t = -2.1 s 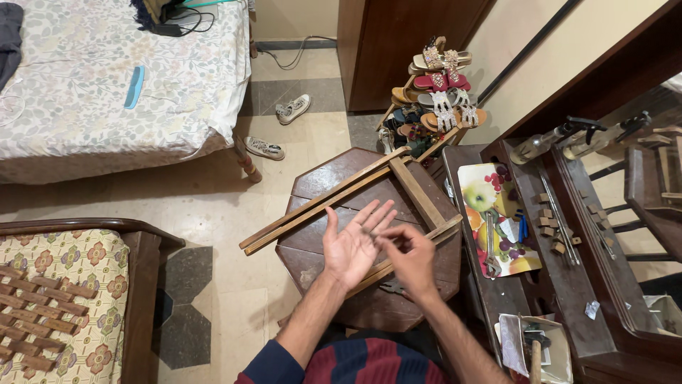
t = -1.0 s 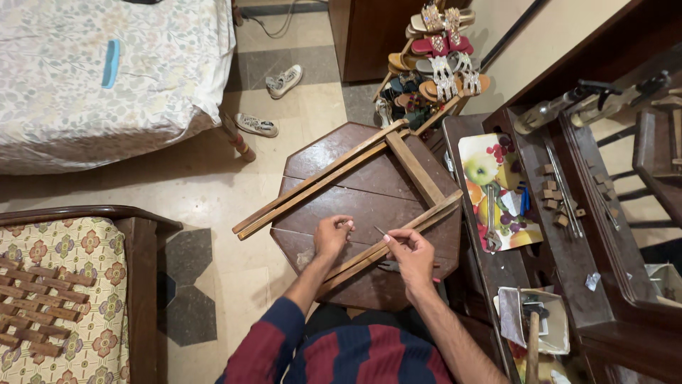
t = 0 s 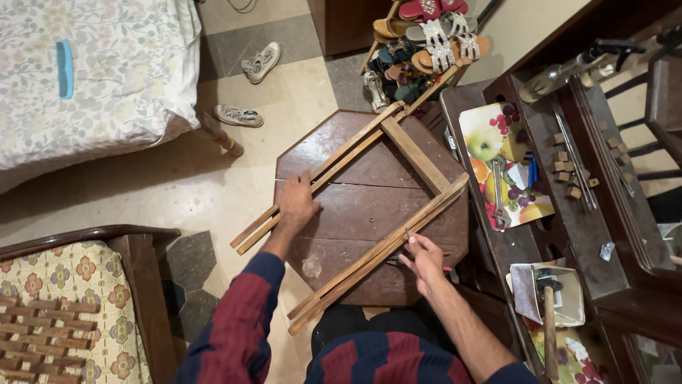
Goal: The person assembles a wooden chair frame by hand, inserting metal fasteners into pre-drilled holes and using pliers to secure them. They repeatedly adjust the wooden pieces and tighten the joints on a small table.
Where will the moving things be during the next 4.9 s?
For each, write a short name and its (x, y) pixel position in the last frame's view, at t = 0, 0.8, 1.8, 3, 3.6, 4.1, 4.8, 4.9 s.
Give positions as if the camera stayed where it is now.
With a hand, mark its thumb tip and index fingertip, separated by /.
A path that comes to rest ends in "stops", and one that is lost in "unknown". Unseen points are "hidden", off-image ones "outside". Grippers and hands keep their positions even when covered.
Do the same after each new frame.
wooden folding chair frame: (360, 201) (360, 191) (461, 282) (418, 263) (415, 254) (422, 258) (444, 253) (450, 256)
small metal bolt: (408, 234) (400, 224) (458, 238) (437, 244) hidden hidden (460, 287) (465, 296)
left hand: (317, 202)/(306, 174) (320, 181)/(327, 166) (395, 247)/(403, 225) (406, 256)/(403, 223) (410, 242)/(411, 232) (417, 248)/(418, 238) (428, 277)/(434, 265) (431, 284)/(437, 270)
right hand: (411, 239)/(407, 235) (403, 229)/(397, 225) (466, 246)/(465, 233) (434, 248)/(450, 237) (431, 250)/(448, 240) (441, 257)/(460, 260) (460, 301)/(471, 288) (466, 309)/(476, 298)

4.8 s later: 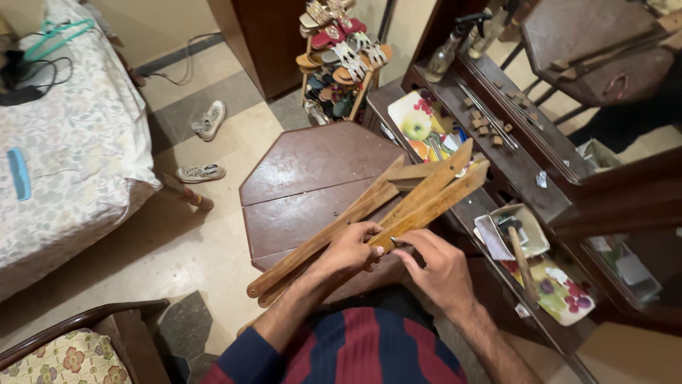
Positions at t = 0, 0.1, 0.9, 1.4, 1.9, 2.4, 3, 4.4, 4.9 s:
wooden folding chair frame: (378, 219) (383, 220) (391, 230) stops
small metal bolt: (395, 240) (402, 246) (408, 256) (405, 256) (406, 257) (408, 258) (411, 264) hidden (407, 275)
left hand: (383, 250)/(388, 240) (388, 255)/(392, 243) (394, 267)/(397, 253) (393, 268)/(397, 251) (392, 267)/(398, 255) (393, 269)/(398, 256) (392, 273)/(398, 257) (393, 277)/(399, 261) (377, 251)/(380, 238)
right hand: (399, 252)/(403, 238) (406, 257)/(410, 245) (412, 253)/(426, 265) (409, 256)/(424, 270) (411, 250)/(423, 265) (411, 257)/(418, 266) (407, 270)/(420, 273) (409, 261)/(417, 282) (423, 254)/(413, 263)

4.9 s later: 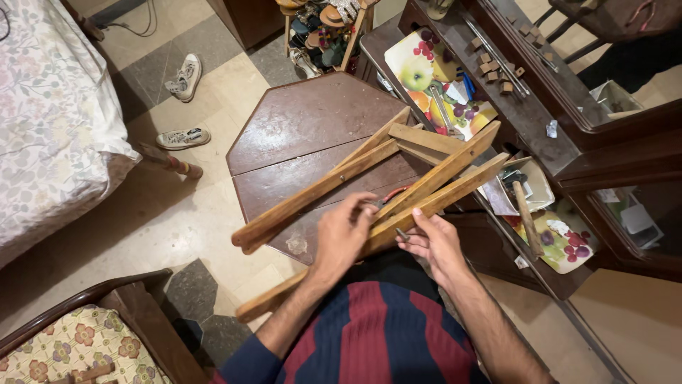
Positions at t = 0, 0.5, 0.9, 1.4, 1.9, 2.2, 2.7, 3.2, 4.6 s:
wooden folding chair frame: (382, 192) (369, 187) (361, 186) (350, 193) (357, 195) (364, 189) (360, 192) (358, 192) (359, 187)
small metal bolt: (402, 234) (380, 249) (377, 254) (381, 248) (385, 242) (387, 237) (398, 240) (398, 241) (402, 233)
left hand: (368, 215)/(371, 199) (367, 226)/(367, 235) (360, 233)/(359, 240) (365, 242)/(362, 246) (362, 237)/(365, 245) (363, 221)/(371, 234) (370, 227)/(376, 237) (371, 229)/(375, 239) (386, 237)/(381, 219)
right hand: (418, 210)/(407, 219) (397, 226)/(386, 232) (395, 232)/(387, 235) (391, 240)/(386, 233) (386, 247)/(393, 227) (391, 240)/(406, 217) (406, 233)/(393, 249) (407, 237)/(400, 258) (413, 230)/(402, 251)

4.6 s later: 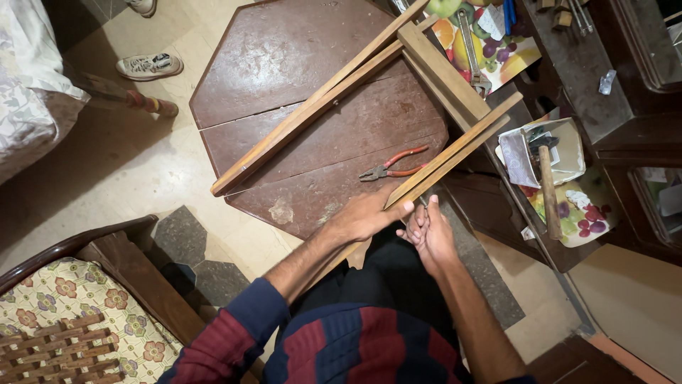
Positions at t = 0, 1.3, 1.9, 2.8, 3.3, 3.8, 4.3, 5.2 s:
wooden folding chair frame: (376, 144) (389, 146) (367, 113) (329, 105) (335, 115) (344, 111) stops
small metal bolt: (423, 201) (432, 190) (394, 98) (340, 70) (334, 76) hidden hidden hidden
left hand: (406, 208)/(399, 184) (408, 207)/(407, 174) (359, 118)/(382, 95) (331, 105)/(340, 76) (333, 116)/(335, 80) (354, 93)/(358, 87) (354, 93)/(357, 87) (348, 90)/(350, 85)
right hand: (436, 197)/(422, 221) (435, 200)/(435, 202) (410, 107)/(402, 78) (341, 78)/(345, 63) (340, 90)/(339, 64) (344, 87)/(366, 67) (360, 90)/(367, 75) (351, 78)/(364, 58)

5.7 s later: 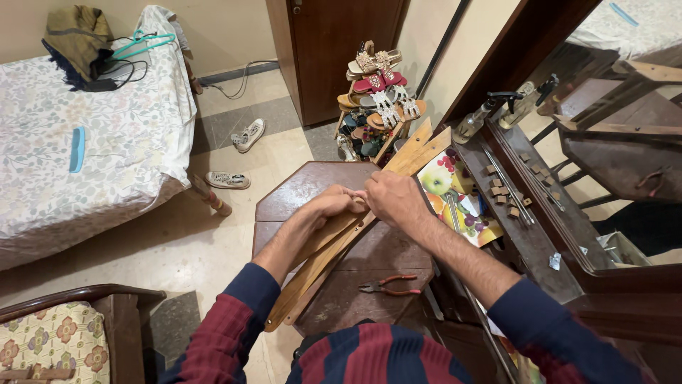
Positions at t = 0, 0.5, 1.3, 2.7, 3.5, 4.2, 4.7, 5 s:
left hand: (361, 209)/(368, 206) (363, 206)/(365, 205) (364, 210)/(365, 205) (344, 223)/(338, 216) (341, 221)/(340, 199) (331, 213)/(324, 215) (340, 245)/(326, 219) (340, 245)/(324, 222)
right hand: (360, 191)/(376, 192) (364, 191)/(373, 187) (362, 197)/(369, 184) (362, 194)/(372, 185) (359, 199)/(372, 187) (356, 198)/(357, 186) stops

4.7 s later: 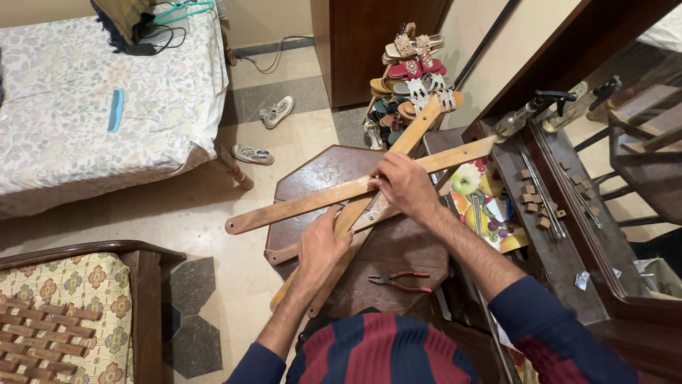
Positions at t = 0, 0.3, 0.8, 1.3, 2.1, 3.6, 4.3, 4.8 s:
wooden folding chair frame: (364, 194) (363, 196) (363, 197) (364, 197) (368, 197) (374, 187) stops
left hand: (351, 232)/(340, 204) (351, 233)/(337, 208) (354, 234)/(343, 191) (355, 232)/(346, 192) (357, 233)/(349, 191) (364, 215)/(346, 181) (363, 202)/(344, 170) (366, 201)/(350, 172)
right hand: (371, 183)/(378, 175) (369, 186)/(374, 173) (370, 188)/(378, 176) (373, 185)/(388, 178) (379, 186)/(384, 180) (554, 223)/(535, 235) (460, 204)/(468, 220) (392, 283)/(404, 263)

